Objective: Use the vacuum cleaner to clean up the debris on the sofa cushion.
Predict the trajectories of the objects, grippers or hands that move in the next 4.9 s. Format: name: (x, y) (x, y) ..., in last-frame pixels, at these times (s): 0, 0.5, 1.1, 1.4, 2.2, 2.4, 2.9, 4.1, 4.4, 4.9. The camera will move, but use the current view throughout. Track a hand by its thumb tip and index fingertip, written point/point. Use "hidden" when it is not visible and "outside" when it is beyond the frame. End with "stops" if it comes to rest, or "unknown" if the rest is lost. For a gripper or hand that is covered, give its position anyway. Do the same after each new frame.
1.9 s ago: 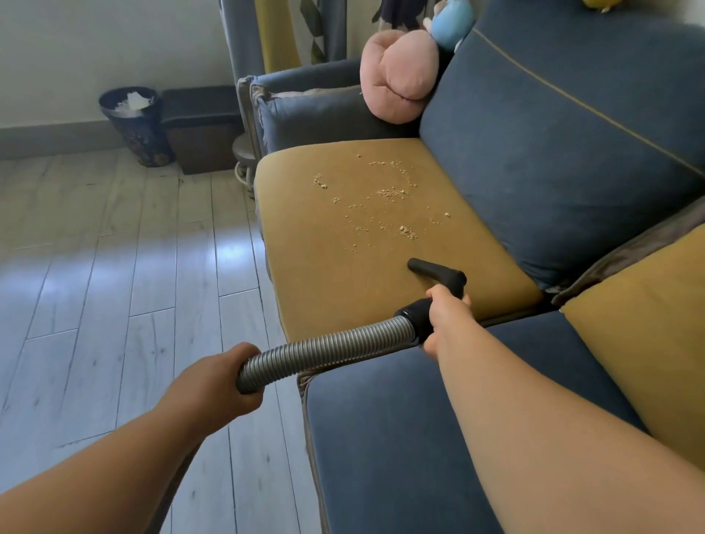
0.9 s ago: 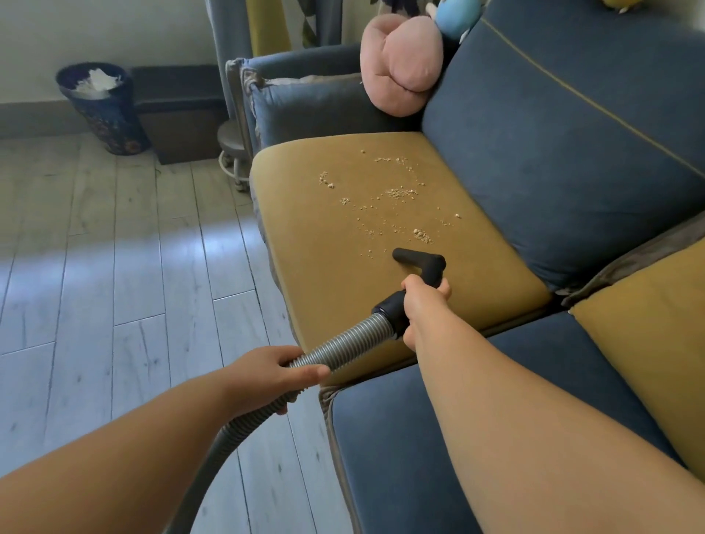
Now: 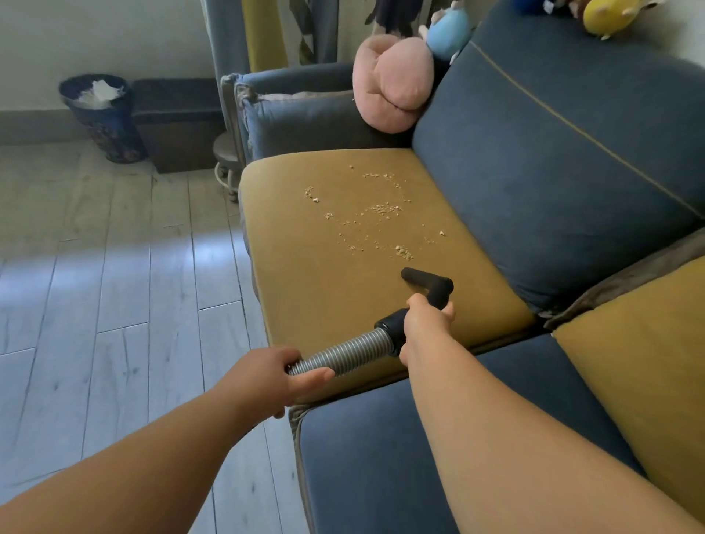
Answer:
gray vacuum hose with black nozzle: (379, 340) (389, 336) (378, 339) (387, 339) (401, 328) (402, 325) (399, 324) (379, 319) (365, 318) (344, 335)
left hand: (331, 372)/(301, 382) (353, 369)/(325, 385) (342, 378)/(317, 391) (350, 371)/(318, 387) (371, 358)/(338, 376) (374, 354)/(341, 372) (372, 350)/(342, 371) (348, 351)/(320, 371) (331, 351)/(306, 372) (305, 375)/(281, 393)
right hand: (411, 308)/(449, 304) (414, 300)/(452, 292) (401, 298)/(436, 286) (419, 303)/(455, 297) (425, 295)/(460, 287) (425, 292)/(460, 284) (423, 290)/(457, 281) (404, 282)/(438, 272) (385, 279)/(419, 264) (365, 291)/(399, 273)

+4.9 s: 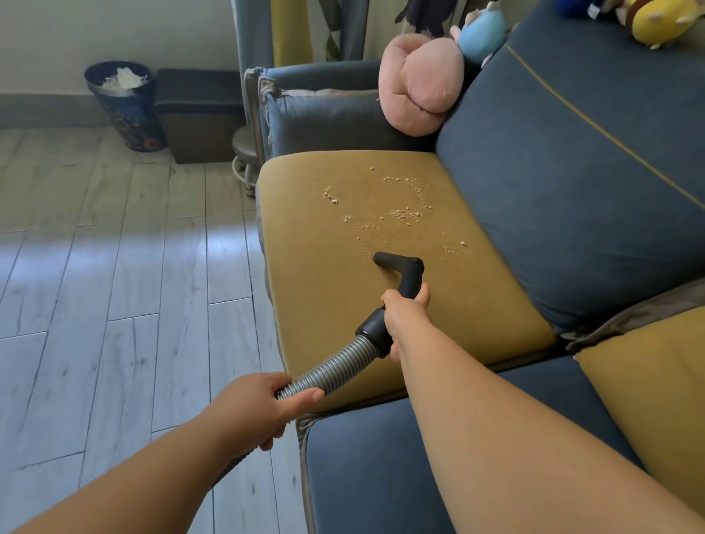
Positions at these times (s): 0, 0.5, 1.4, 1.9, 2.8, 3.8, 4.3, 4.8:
gray vacuum hose with black nozzle: (362, 349) (333, 358) (337, 338) (326, 315) (394, 286) (346, 295) (360, 294) (372, 284)
left hand: (322, 392)/(294, 407) (286, 406)/(260, 418) (283, 369)/(259, 376) (278, 353)/(253, 363) (351, 294)/(313, 293) (295, 334)/(291, 333) (321, 313)/(301, 320) (340, 303)/(315, 311)
right hand: (386, 303)/(422, 286) (360, 311)/(398, 291) (373, 305)/(416, 299) (351, 274)/(390, 263) (422, 265)/(457, 269) (369, 258)/(401, 249) (389, 264)/(428, 262) (397, 252)/(433, 248)

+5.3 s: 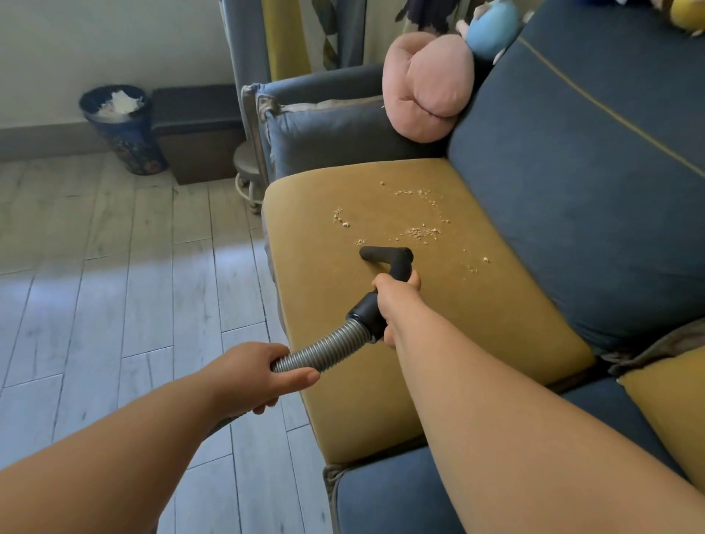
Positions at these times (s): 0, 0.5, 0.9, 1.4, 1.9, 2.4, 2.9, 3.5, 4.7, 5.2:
gray vacuum hose with black nozzle: (355, 333) (423, 334) (394, 322) (353, 320) (419, 321) (414, 301) (372, 304) (435, 352) (452, 333) (499, 331)
left hand: (318, 373)/(294, 375) (395, 364)/(360, 366) (368, 355)/(337, 359) (319, 360)/(292, 364) (390, 348)/(357, 351) (391, 329)/(357, 336) (346, 336)/(316, 344) (405, 379)/(363, 375) (427, 363)/(392, 364) (476, 349)/(439, 351)
right hand: (378, 287)/(413, 273) (450, 297)/(489, 291) (416, 279)/(450, 266) (371, 276)/(401, 259) (443, 284)/(482, 278) (432, 265)/(468, 256) (393, 261)/(423, 249) (463, 315)/(501, 311) (476, 297)/(512, 290) (526, 299)/(560, 297)

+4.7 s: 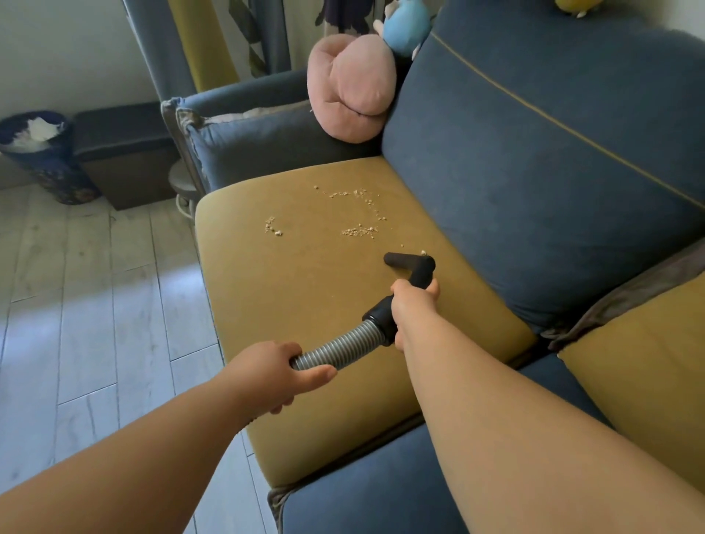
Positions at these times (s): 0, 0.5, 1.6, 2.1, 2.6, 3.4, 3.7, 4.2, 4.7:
gray vacuum hose with black nozzle: (368, 334) (420, 324) (313, 303) (364, 310) (358, 300) (365, 282) (320, 281) (313, 289) (295, 305)
left hand: (335, 370)/(303, 376) (391, 347)/(359, 354) (272, 324)/(244, 334) (327, 329)/(298, 339) (321, 316)/(291, 325) (333, 302)/(303, 316) (289, 305)/(257, 319) (275, 317)/(248, 329) (249, 333)/(221, 341)
right hand: (393, 293)/(432, 281) (446, 289)/(482, 282) (346, 266)/(388, 257) (400, 281)/(443, 278) (397, 273)/(439, 272) (390, 249)/(426, 240) (341, 244)/(377, 231) (338, 251)/(375, 236) (325, 265)/(365, 251)

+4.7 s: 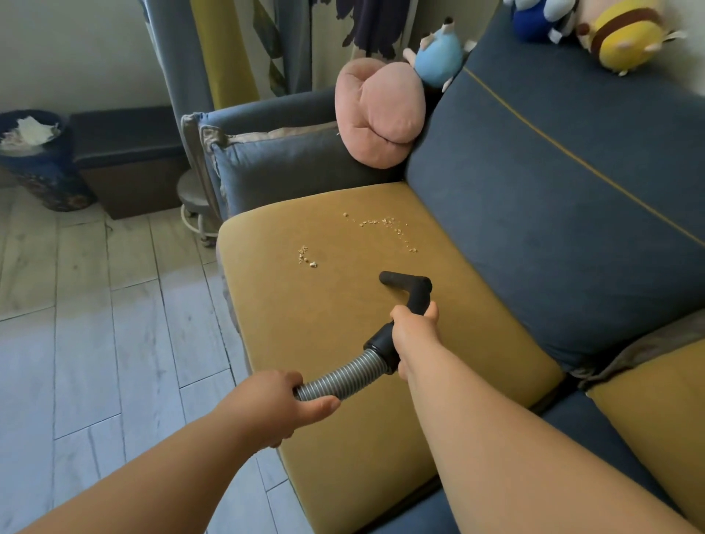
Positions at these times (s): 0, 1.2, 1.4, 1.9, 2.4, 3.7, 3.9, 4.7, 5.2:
gray vacuum hose with black nozzle: (370, 363) outside outside outside outside (288, 352) (258, 342) (322, 310) (390, 293)
left hand: (337, 401)/(301, 406) outside outside outside outside (247, 404)/(206, 413) (214, 388)/(176, 398) (282, 334)/(251, 342) (363, 312)/(330, 321)
right hand: (393, 317)/(428, 300) (376, 468)/(419, 429) (360, 516)/(409, 473) outside outside (313, 307)/(351, 291) (291, 297)/(331, 283) (358, 280)/(399, 281) (416, 266)/(450, 266)

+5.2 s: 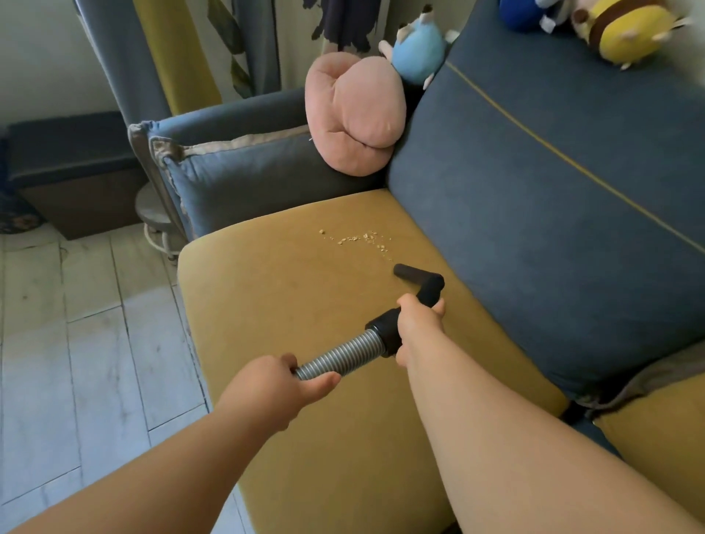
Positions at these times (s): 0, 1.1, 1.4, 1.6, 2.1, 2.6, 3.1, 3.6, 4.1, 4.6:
gray vacuum hose with black nozzle: (370, 342) (376, 309) (340, 300) (317, 296) (338, 302) (363, 287) (353, 284) (356, 293) (323, 294) (319, 308)
left hand: (337, 375)/(298, 386) (345, 334)/(307, 346) (306, 326)/(270, 340) (283, 325)/(245, 340) (301, 324)/(265, 336) (334, 312)/(301, 327) (330, 310)/(298, 326) (332, 319)/(301, 337) (297, 328)/(263, 345) (290, 343)/(256, 359)
right hand: (401, 306)/(441, 300) (402, 277)/(440, 272) (362, 263)/(398, 256) (339, 261)/(378, 251) (371, 268)/(407, 265) (386, 257)/(422, 250) (372, 248)/(404, 237) (378, 255)/(410, 242) (340, 254)/(372, 238) (340, 264)/(373, 246)

